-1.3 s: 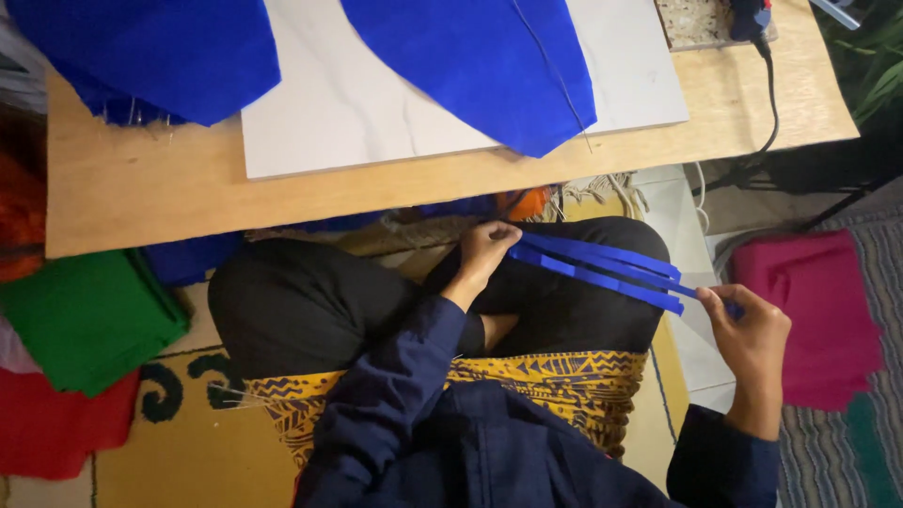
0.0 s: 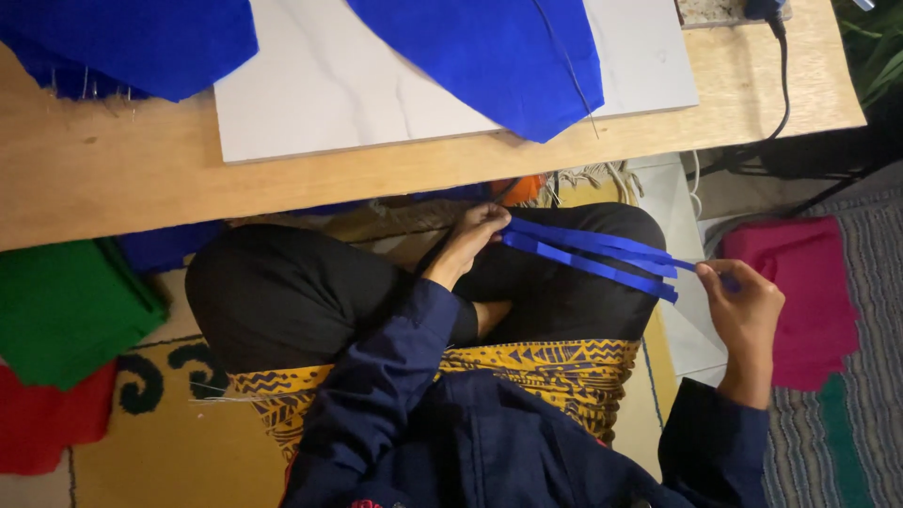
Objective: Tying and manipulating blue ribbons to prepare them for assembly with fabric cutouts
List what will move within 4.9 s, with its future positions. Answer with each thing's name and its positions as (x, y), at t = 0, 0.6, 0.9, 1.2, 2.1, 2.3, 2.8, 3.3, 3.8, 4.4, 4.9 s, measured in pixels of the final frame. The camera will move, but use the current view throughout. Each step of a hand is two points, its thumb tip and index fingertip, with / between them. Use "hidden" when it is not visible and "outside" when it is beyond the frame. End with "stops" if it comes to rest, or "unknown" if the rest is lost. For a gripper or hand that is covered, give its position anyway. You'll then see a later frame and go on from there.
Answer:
bunch of blue ribbons: (590, 254) (588, 252) (587, 252) (587, 250) (590, 249) (590, 249) (572, 245) (581, 257) (584, 266) (575, 263) (564, 260)
left hand: (507, 219)/(507, 221) (508, 213)/(510, 207) (510, 219)/(510, 219) (504, 215)/(503, 217) (508, 226)/(503, 212) (507, 225)/(503, 212) (503, 203)/(505, 204) (534, 213)/(523, 223) (545, 218)/(527, 236) (532, 216)/(512, 236) (524, 216)/(502, 218)
right hand: (697, 270)/(709, 268) (686, 275)/(694, 267) (685, 274)/(692, 265) (689, 274)/(697, 263) (710, 267)/(715, 254) (728, 264)/(726, 251) (588, 284)/(613, 217) (587, 286)/(617, 253) (614, 294)/(633, 271) (590, 278)/(619, 225) (588, 274)/(598, 230)

